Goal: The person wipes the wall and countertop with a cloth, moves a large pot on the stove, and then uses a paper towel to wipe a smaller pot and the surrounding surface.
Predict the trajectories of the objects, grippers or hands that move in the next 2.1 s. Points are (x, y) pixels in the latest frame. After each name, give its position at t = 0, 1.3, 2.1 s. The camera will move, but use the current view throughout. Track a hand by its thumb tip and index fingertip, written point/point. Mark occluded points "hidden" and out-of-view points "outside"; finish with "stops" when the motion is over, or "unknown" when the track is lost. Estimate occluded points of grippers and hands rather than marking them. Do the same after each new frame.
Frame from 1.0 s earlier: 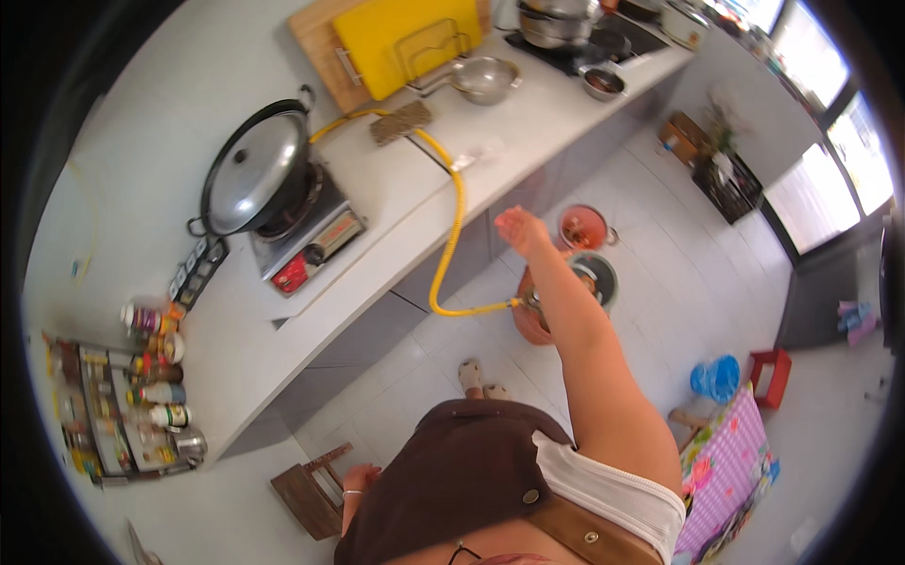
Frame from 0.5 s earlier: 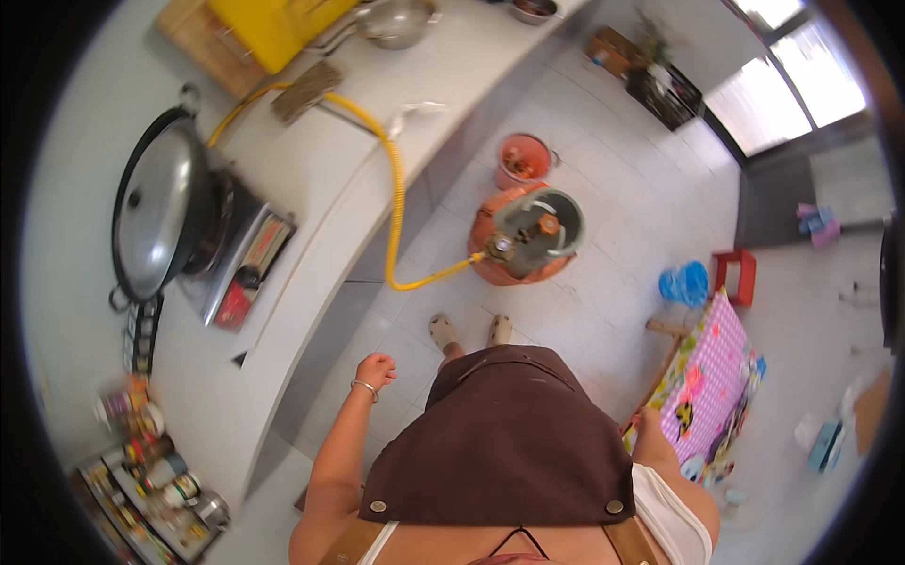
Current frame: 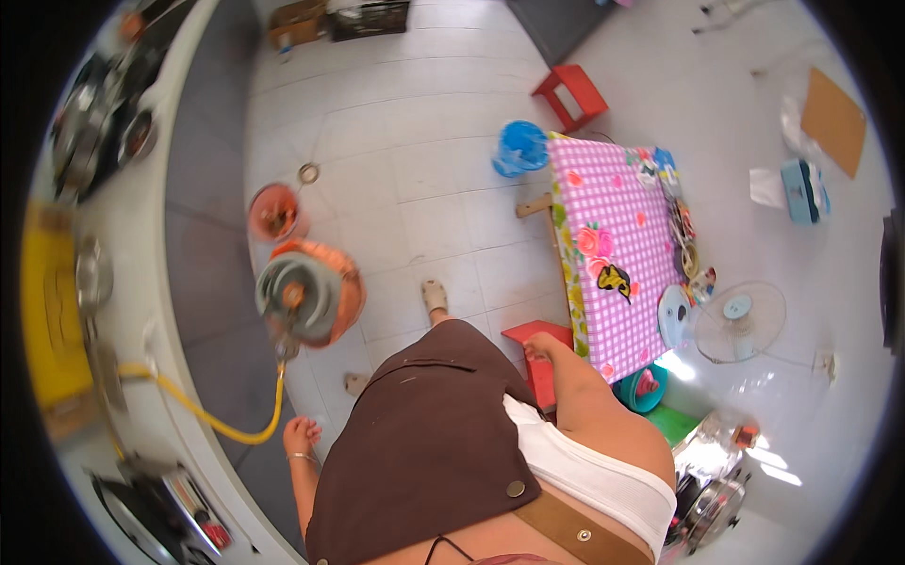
left hand: (306, 414)/(307, 413) (286, 214)/(286, 224) (355, 193)/(361, 200)
right hand: (522, 343)/(523, 349) (417, 92)/(419, 95) (287, 109)/(286, 113)

